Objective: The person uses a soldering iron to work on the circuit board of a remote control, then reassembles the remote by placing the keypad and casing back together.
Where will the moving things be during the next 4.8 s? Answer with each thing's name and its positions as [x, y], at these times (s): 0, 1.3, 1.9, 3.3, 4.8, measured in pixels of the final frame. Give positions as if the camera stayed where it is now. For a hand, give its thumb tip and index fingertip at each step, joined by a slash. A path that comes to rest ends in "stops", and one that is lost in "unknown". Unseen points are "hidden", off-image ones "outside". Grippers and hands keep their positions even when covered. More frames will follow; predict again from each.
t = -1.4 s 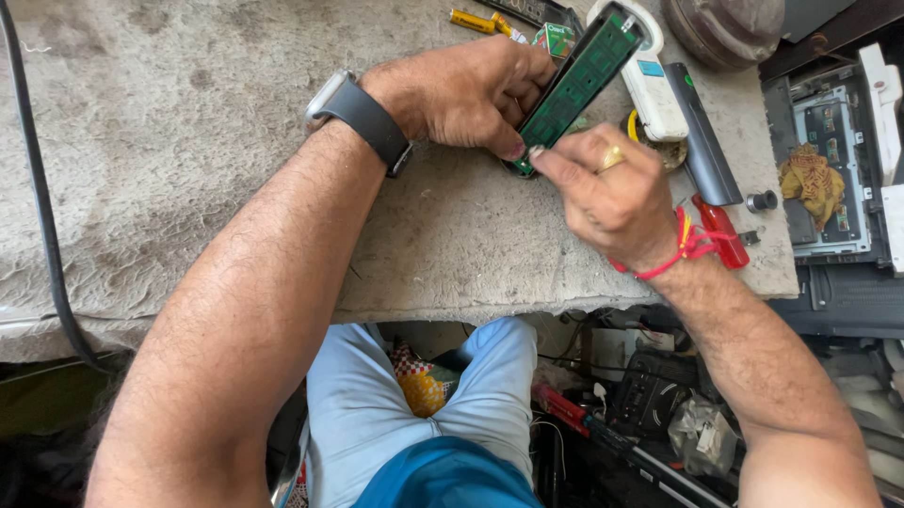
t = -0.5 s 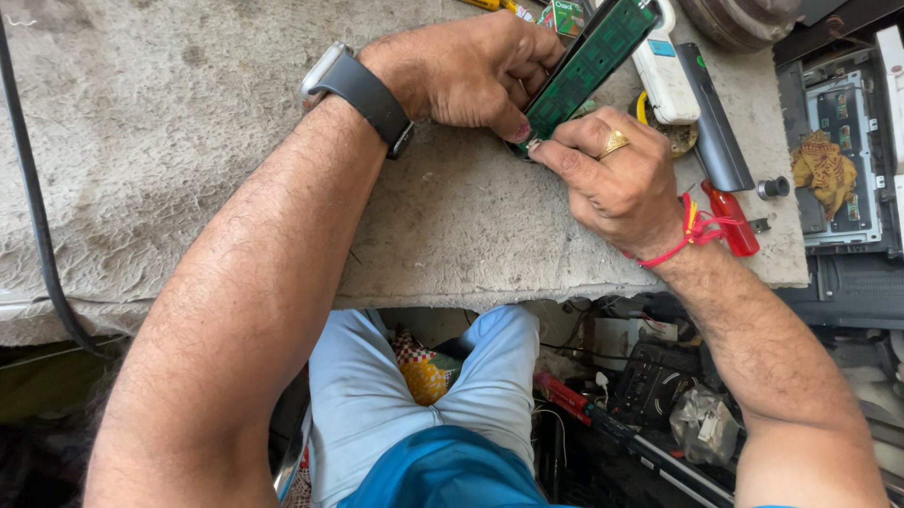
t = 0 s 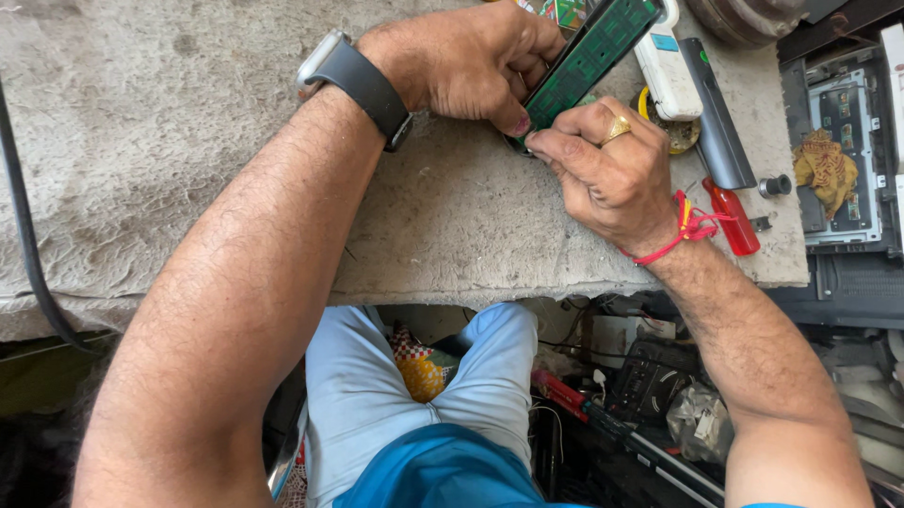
remote control body with green circuit board: [588, 65] [590, 61] [582, 57] [572, 43] [601, 42]
white cotton wad: hidden [569, 133] hidden hidden [682, 148]
left hand: [523, 138]/[566, 89] [540, 104]/[559, 86] [535, 108]/[530, 99] [542, 107]/[544, 92] [549, 97]/[585, 78]
right hand: [543, 150]/[537, 142] [563, 126]/[573, 121] [554, 133]/[539, 125] [562, 118]/[566, 109] [709, 115]/[722, 83]

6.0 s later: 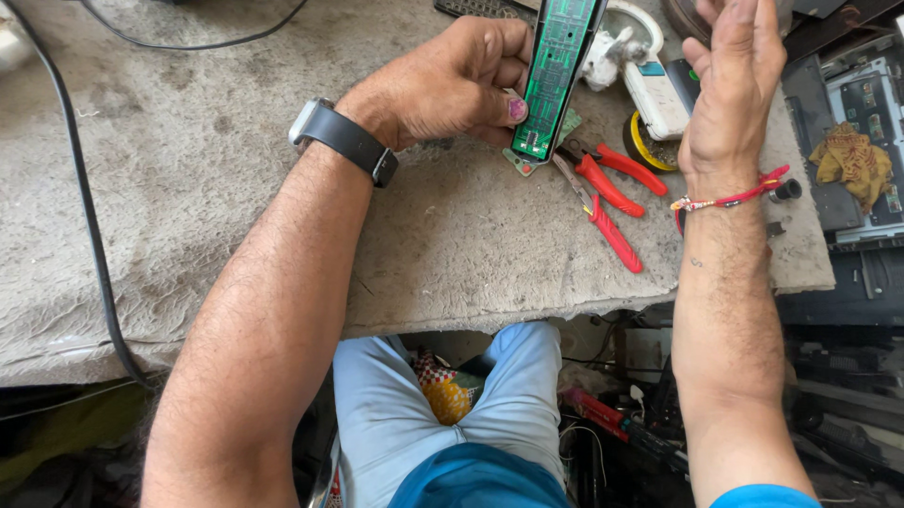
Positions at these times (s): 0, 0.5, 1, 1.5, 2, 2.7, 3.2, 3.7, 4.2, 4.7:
remote control body with green circuit board: [557, 68] [551, 64] [539, 56] [522, 63] [497, 77] [473, 87] [472, 87] [478, 86] stops
soldering iron with gray-blue handle: hidden hidden hidden hidden [710, 312] [850, 316] [778, 166] [770, 159] [783, 162] [770, 225]
left hand: [521, 112]/[552, 82] [515, 111]/[547, 78] [527, 78]/[551, 51] [514, 99]/[539, 51] [499, 86]/[513, 40] [487, 91]/[497, 54] [479, 94]/[492, 57] [485, 94]/[500, 63] stops
right hand: [742, 18]/outside outside [663, 127]/[715, 88] [675, 104]/[715, 95] [736, 329]/[692, 310] [850, 337]/[860, 323] [817, 159]/[789, 170] [803, 152]/[785, 161] [815, 157]/[794, 165] [805, 242]/[762, 241]

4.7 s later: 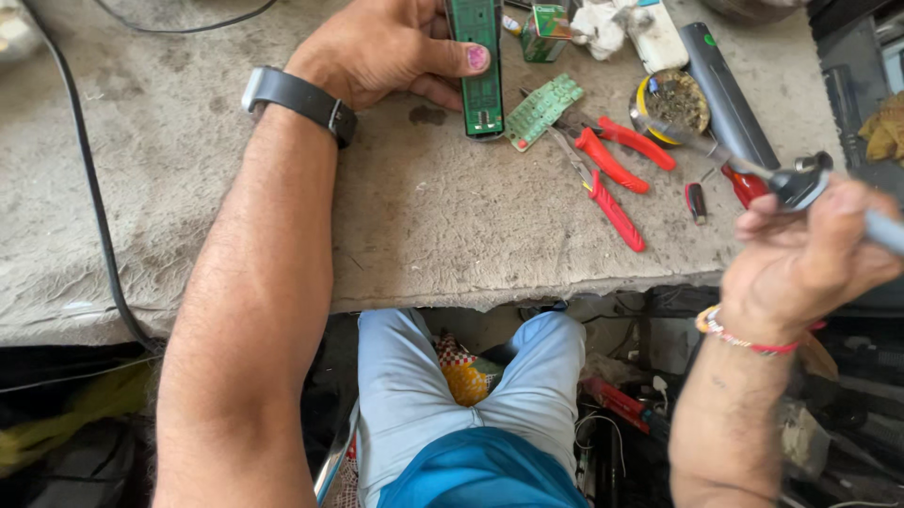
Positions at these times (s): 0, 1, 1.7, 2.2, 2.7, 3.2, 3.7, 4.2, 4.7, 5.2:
remote control body with green circuit board: [476, 45] [493, 66] [498, 75] [496, 74] [498, 76] stops
soldering iron with gray-blue handle: [811, 188] [652, 197] [645, 198] [651, 199] [641, 203] [642, 202] [649, 200] stops
left hand: [482, 58]/[492, 18] [491, 73]/[494, 35] [500, 74]/[498, 60] [498, 74]/[496, 60] [500, 73]/[497, 66] stops
right hand: [851, 205]/[803, 207] [673, 197]/[673, 191] [667, 198]/[668, 195] [669, 205]/[677, 194] [656, 210]/[671, 195] [661, 203]/[675, 192] stops

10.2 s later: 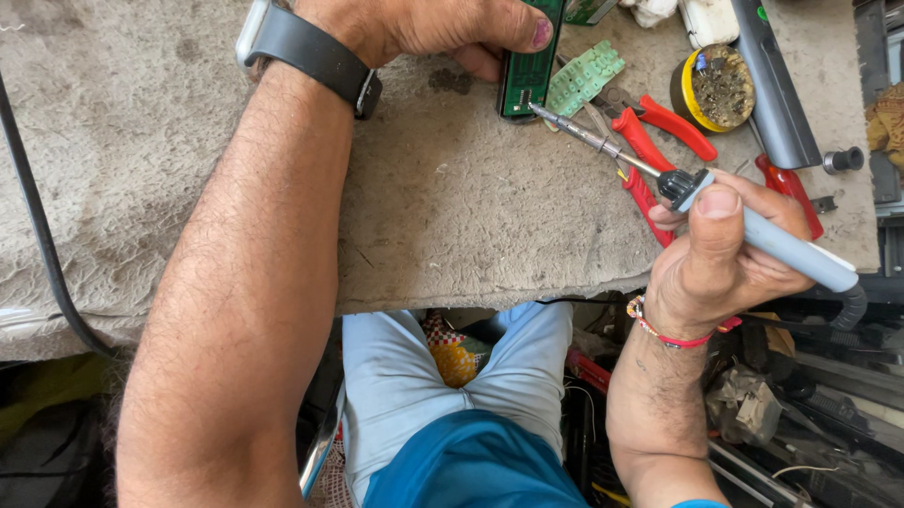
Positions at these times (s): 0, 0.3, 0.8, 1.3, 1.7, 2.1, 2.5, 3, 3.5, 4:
remote control body with green circuit board: [533, 35] [533, 35] [534, 25] [532, 15] outside [504, 26] [496, 68] [552, 54] [579, 36] [591, 30]
soldering iron with gray-blue handle: [691, 192] [706, 202] [725, 213] [744, 206] [756, 200] [760, 202] [753, 204] [781, 213] [780, 191] [802, 135]
left hand: [536, 29]/[528, 21] [538, 30]/[530, 22] [538, 30]/[516, 14] [535, 14]/outside [504, 32]/outside [474, 38]/[563, 27] [469, 40]/[534, 67] [610, 21]/outside outside outside
right hand: [723, 201]/[723, 188] [740, 213]/[735, 196] [769, 222]/[751, 207] [794, 216]/[761, 216] [804, 207]/[771, 209] [805, 214]/[765, 214] [804, 213]/[765, 214] [844, 228]/[775, 207] [824, 207]/[802, 194] [822, 164]/[821, 127]

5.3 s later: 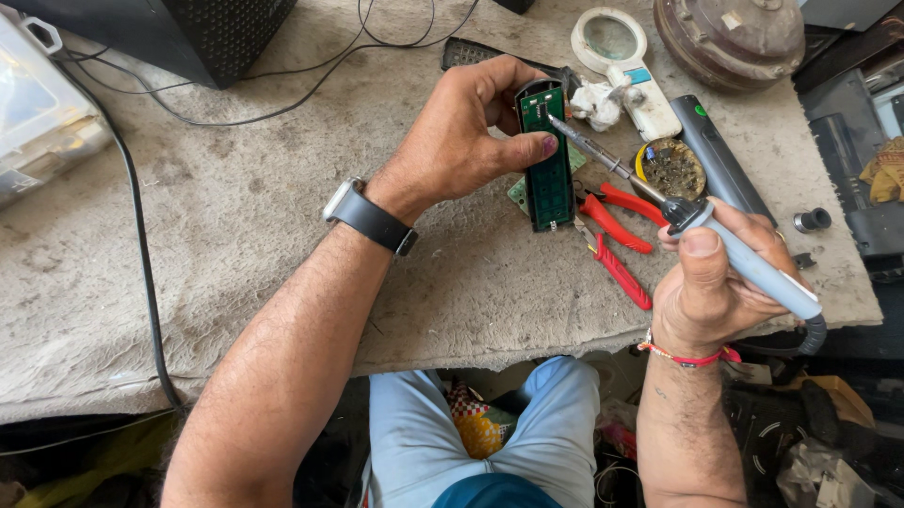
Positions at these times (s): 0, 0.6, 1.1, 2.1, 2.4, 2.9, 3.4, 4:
soldering iron with gray-blue handle: [694, 216] [710, 223] [692, 222] [792, 209] [808, 199] [731, 208] [713, 203] [720, 204]
right hand: [701, 236]/[714, 214] [723, 240]/[731, 216] [700, 239]/[715, 209] [827, 195]/[822, 218] [849, 187]/[843, 209] [771, 220]/[748, 210] [750, 216]/[739, 206] [757, 216]/[742, 207]

